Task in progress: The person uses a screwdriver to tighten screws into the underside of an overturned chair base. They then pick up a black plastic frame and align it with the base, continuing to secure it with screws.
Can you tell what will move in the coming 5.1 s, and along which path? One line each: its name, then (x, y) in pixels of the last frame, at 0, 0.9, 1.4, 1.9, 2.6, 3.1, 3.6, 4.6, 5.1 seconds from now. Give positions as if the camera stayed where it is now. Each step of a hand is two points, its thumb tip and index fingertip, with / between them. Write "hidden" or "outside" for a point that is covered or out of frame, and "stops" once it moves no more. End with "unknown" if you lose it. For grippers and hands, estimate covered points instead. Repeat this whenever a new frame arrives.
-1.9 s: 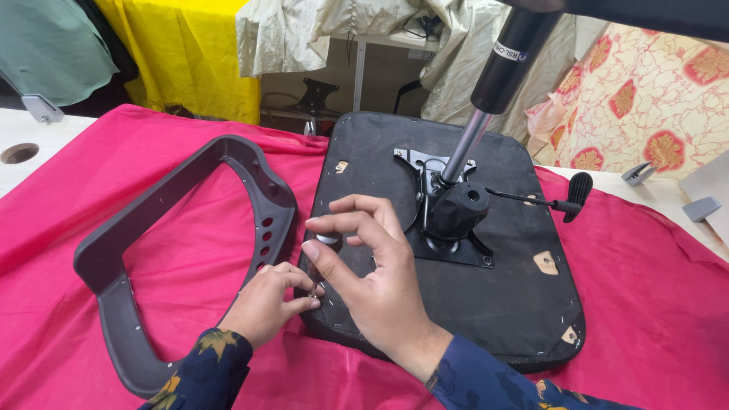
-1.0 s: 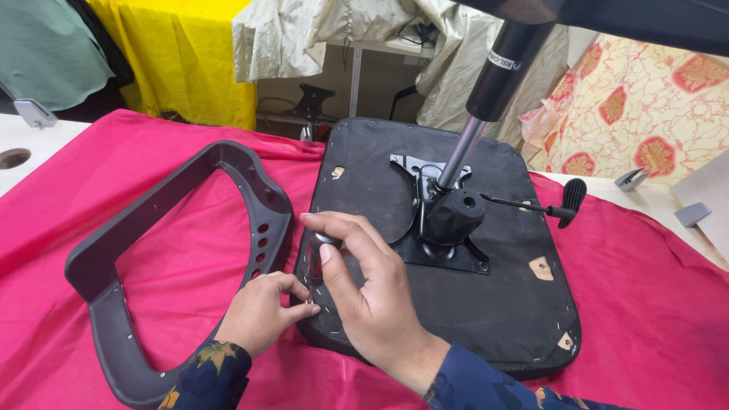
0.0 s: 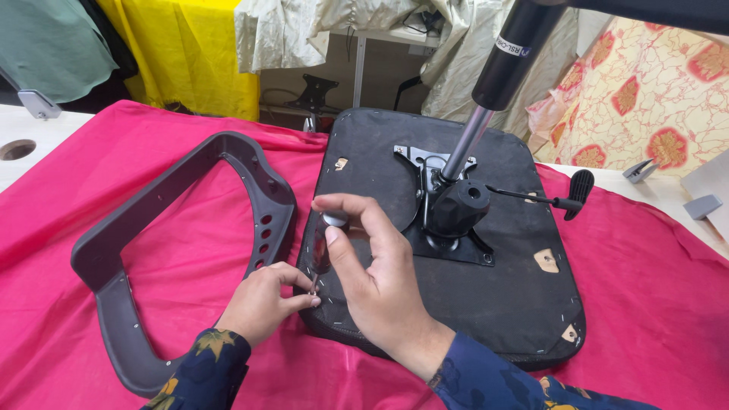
red and black screwdriver: (322, 252) (317, 254) (314, 251) (317, 256) (318, 263) (316, 255) (308, 256) stops
right hand: (330, 230)/(321, 204) (320, 233)/(313, 218) (318, 238)/(312, 221) (326, 236)/(316, 217) (318, 240)/(310, 217) (309, 247)/(303, 219) (303, 245)/(299, 219) stops

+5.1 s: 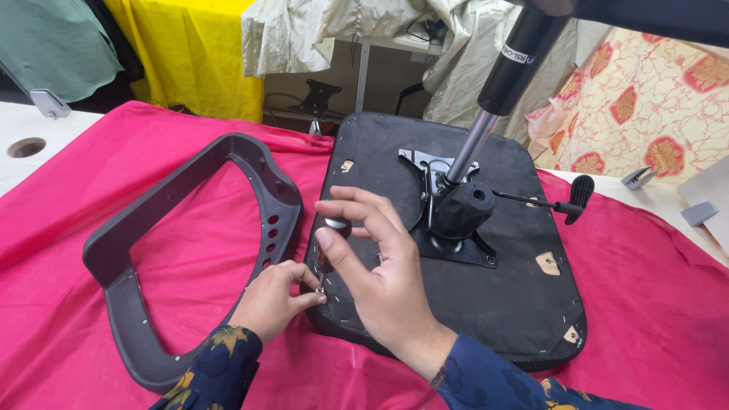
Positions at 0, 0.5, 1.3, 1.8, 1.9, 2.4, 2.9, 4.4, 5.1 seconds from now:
red and black screwdriver: (326, 253) (332, 253) (343, 254) (343, 254) (347, 250) (339, 256) (337, 247) (344, 238) (339, 249)
left hand: (321, 302)/(314, 290) (321, 302)/(316, 290) (324, 304)/(323, 291) (323, 303)/(330, 289) (323, 301)/(327, 288) (320, 297)/(322, 284) (323, 301)/(313, 292) (326, 297)/(310, 288) (322, 299)/(316, 289)
right hand: (325, 235)/(323, 211) (336, 240)/(330, 222) (350, 228)/(346, 211) (344, 224)/(337, 205) (355, 219)/(343, 197) (329, 246)/(321, 224) (331, 243)/(321, 226) (334, 239)/(331, 214) (336, 234)/(332, 220)

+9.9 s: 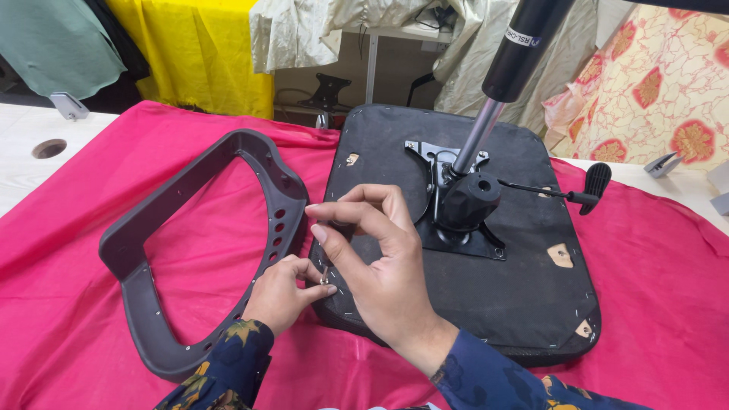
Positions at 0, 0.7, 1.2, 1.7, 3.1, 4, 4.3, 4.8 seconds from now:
red and black screwdriver: (327, 237) (332, 246) (351, 235) (376, 240) (469, 270) (467, 270) (451, 268) (451, 264)
silver screw: (325, 280) (322, 282) (324, 279) (318, 276) (450, 284) (437, 279) hidden hidden
left hand: (331, 293)/(316, 284) (331, 291)/(320, 284) (334, 289)/(316, 284) (337, 281)/(308, 290) (448, 288)/(447, 282) (428, 280)/(432, 271) (429, 283)/(427, 261) (418, 275)/(422, 264)
right hand: (320, 231)/(314, 208) (338, 231)/(328, 204) (330, 232)/(340, 192) (411, 242)/(412, 239) (449, 287)/(456, 290) (447, 293)/(453, 285) (441, 285)/(453, 286) (444, 277)/(453, 281)

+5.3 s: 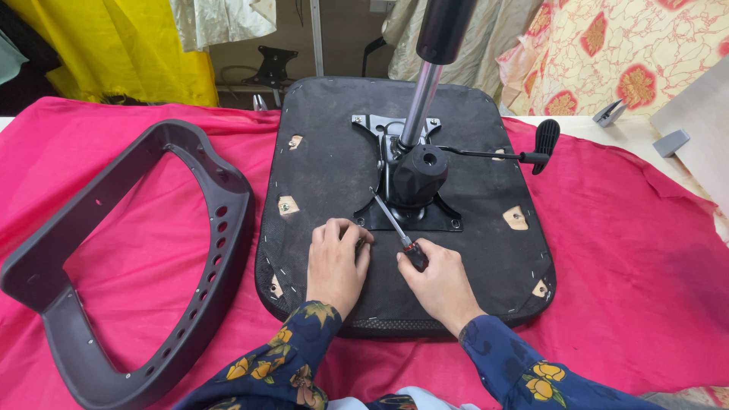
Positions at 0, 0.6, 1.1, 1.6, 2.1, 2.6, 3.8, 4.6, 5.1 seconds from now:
red and black screwdriver: (407, 241) (408, 242) (406, 242) (351, 222) (332, 179) (291, 166) (280, 158) (273, 158) (270, 157)
left hand: (365, 247)/(365, 236) (366, 243)/(359, 232) (373, 245)/(353, 228) (314, 232)/(300, 201) (291, 215)/(277, 189) (284, 208)/(270, 180) (286, 206)/(280, 199) (278, 208)/(277, 192) (286, 207)/(279, 199)
right hand: (400, 256)/(410, 259) (401, 255)/(412, 258) (398, 259)/(409, 263) (366, 252)/(354, 205) (340, 182)/(346, 149) (282, 163)/(280, 130) (265, 160)/(266, 132) (257, 153)/(245, 114) (261, 142)/(252, 107)

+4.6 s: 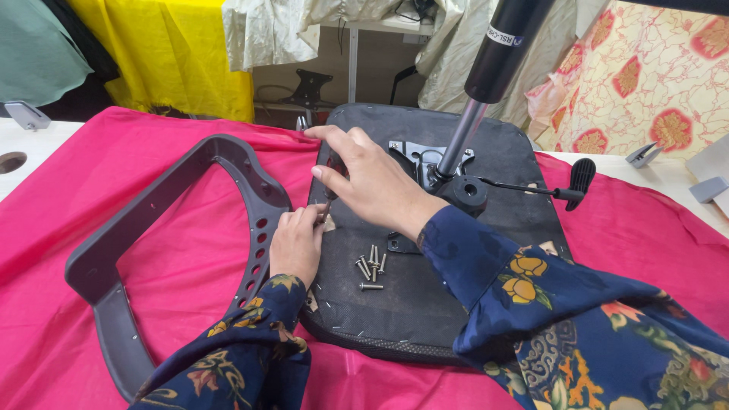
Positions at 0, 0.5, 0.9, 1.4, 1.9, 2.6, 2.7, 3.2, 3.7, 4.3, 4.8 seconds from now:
right hand: (321, 173)/(313, 138) (327, 164)/(321, 133) (323, 149)/(326, 120) (322, 155)/(320, 137) (335, 143)/(334, 128) (321, 149)/(311, 134) (312, 159)/(311, 144) (315, 158)/(314, 143) stops

